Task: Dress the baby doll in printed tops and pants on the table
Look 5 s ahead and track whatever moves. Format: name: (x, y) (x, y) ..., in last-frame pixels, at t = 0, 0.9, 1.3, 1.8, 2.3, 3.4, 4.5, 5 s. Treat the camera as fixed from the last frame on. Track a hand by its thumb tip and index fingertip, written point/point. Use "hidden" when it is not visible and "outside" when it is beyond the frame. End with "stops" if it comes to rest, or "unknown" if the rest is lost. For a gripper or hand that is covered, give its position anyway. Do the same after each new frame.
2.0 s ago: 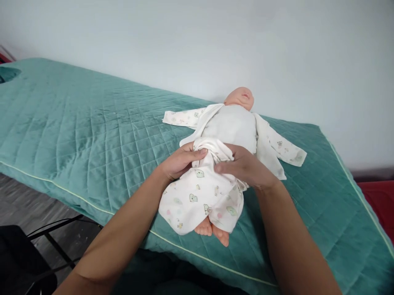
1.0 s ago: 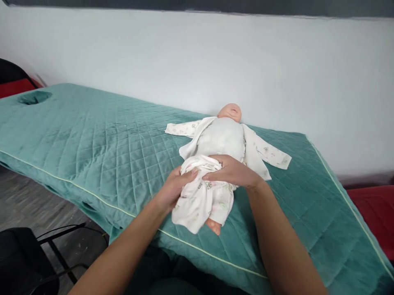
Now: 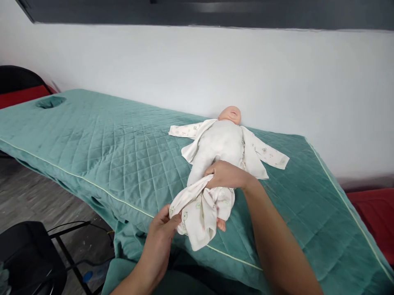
white printed baby pants: (203, 210) (203, 200) (196, 187) (204, 181) (206, 181) (209, 190) (208, 195) (208, 188)
baby doll: (221, 149) (221, 150) (217, 147) (218, 144) (220, 143) (215, 141) stops
white printed baby top: (251, 150) (251, 150) (251, 150) (251, 150) (251, 150) (247, 142) (235, 129) (235, 129)
left hand: (187, 210)/(187, 207) (186, 183)/(184, 183) (186, 161)/(187, 161) (195, 149)/(196, 149) (195, 152)/(197, 151) (184, 131)/(181, 133) (201, 166)/(197, 160) (208, 146)/(201, 147)

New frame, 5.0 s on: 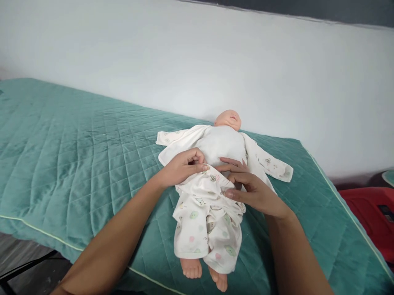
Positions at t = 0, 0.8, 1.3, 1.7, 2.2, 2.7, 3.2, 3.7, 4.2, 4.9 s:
white printed baby pants: (208, 215) (212, 201) (211, 199) (209, 198) (210, 203) (209, 199) (212, 199) (212, 200) (210, 203) (216, 202)
baby doll: (217, 160) (217, 160) (217, 160) (217, 160) (217, 160) (217, 160) (217, 160) (217, 160) (217, 160) (224, 155)
left hand: (210, 167)/(199, 166) (202, 158)/(196, 156) (199, 153)/(190, 155) (196, 153)/(189, 154) (215, 162)/(212, 157) (201, 145)/(193, 148) (203, 149)/(194, 153) (197, 160)/(194, 160) (195, 160)/(194, 161) (201, 161)/(206, 155)
right hand: (222, 194)/(229, 195) (247, 165)/(248, 173) (243, 174)/(247, 177) (240, 164)/(244, 169) (235, 165)/(236, 168) (236, 171)/(244, 178) (244, 162)/(248, 165) (241, 174)/(243, 172) (238, 177)/(241, 172) (239, 172)/(238, 159)

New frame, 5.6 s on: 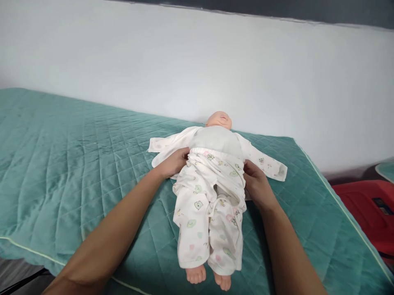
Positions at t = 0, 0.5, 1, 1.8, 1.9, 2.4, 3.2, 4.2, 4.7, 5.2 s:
left hand: (194, 164)/(201, 160) (192, 163)/(198, 161) (192, 149)/(194, 147) (207, 141)/(202, 142) (207, 139)/(202, 140) (201, 147)/(197, 151) (195, 147)/(192, 151) (193, 163)/(192, 160) (189, 153)/(191, 151) (193, 162)/(200, 161)
right hand: (233, 172)/(234, 167) (233, 168)/(238, 163) (237, 164)/(241, 163) (230, 152)/(236, 159) (230, 149)/(237, 156) (241, 149)/(241, 151) (235, 164)/(236, 164) (235, 164)/(232, 162) (235, 165)/(233, 163) (227, 166)/(224, 160)

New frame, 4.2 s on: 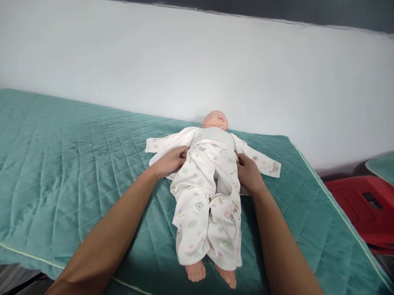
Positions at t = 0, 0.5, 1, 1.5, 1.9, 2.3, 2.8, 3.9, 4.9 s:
white printed baby pants: (208, 197) (209, 197) (210, 195) (210, 197) (209, 197) (208, 198) (210, 200) (210, 200) (207, 206)
left hand: (190, 162)/(189, 159) (186, 153)/(188, 151) (190, 162)/(197, 160) (194, 157)/(200, 155) (197, 154)/(200, 155) (193, 157)/(194, 156) (194, 155)/(199, 155) unknown
right hand: (231, 163)/(229, 161) (232, 163)/(230, 162) (224, 165)/(221, 159) (225, 164)/(224, 159) (224, 164)/(223, 158) (225, 163)/(222, 158) (228, 160)/(224, 155) (230, 158)/(228, 155) (221, 152)/(225, 156)

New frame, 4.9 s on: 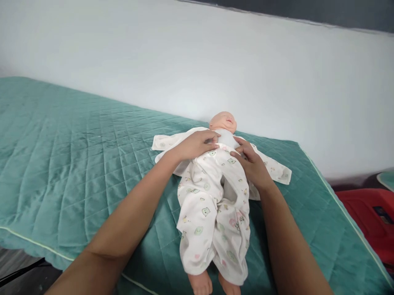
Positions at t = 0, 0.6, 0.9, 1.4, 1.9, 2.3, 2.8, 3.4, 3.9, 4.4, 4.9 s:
white printed baby pants: (215, 206) (216, 200) (216, 199) (216, 198) (214, 192) (213, 192) (219, 191) (218, 192) (216, 190) (215, 194) (214, 195)
left hand: (218, 144)/(213, 147) (224, 131)/(219, 134) (214, 135)/(207, 138) (212, 129)/(211, 132) (205, 138)/(213, 135) (198, 152)/(202, 145) (203, 147)/(203, 149) (203, 143)/(209, 148) (208, 151)/(209, 156) (208, 148)/(210, 147) (207, 149)/(210, 148)
right hand: (232, 152)/(235, 157) (241, 141)/(243, 147) (237, 142)/(238, 149) (237, 141)/(236, 145) (237, 153)/(235, 140) (244, 162)/(240, 154) (239, 158)/(236, 154) (235, 160)/(232, 152) (235, 160)/(232, 156) (233, 162)/(229, 159) (234, 163)/(231, 160)

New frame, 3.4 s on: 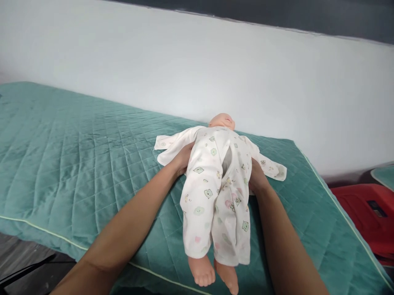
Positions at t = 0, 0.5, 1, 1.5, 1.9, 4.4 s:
white printed baby pants: (218, 187) (217, 186) (216, 189) (214, 190) (213, 188) (211, 182)
left hand: (204, 142)/(209, 147) (209, 149)/(210, 154) (208, 146)/(211, 145) (207, 147)/(210, 146) (206, 148)/(208, 148) (193, 145)/(195, 145)

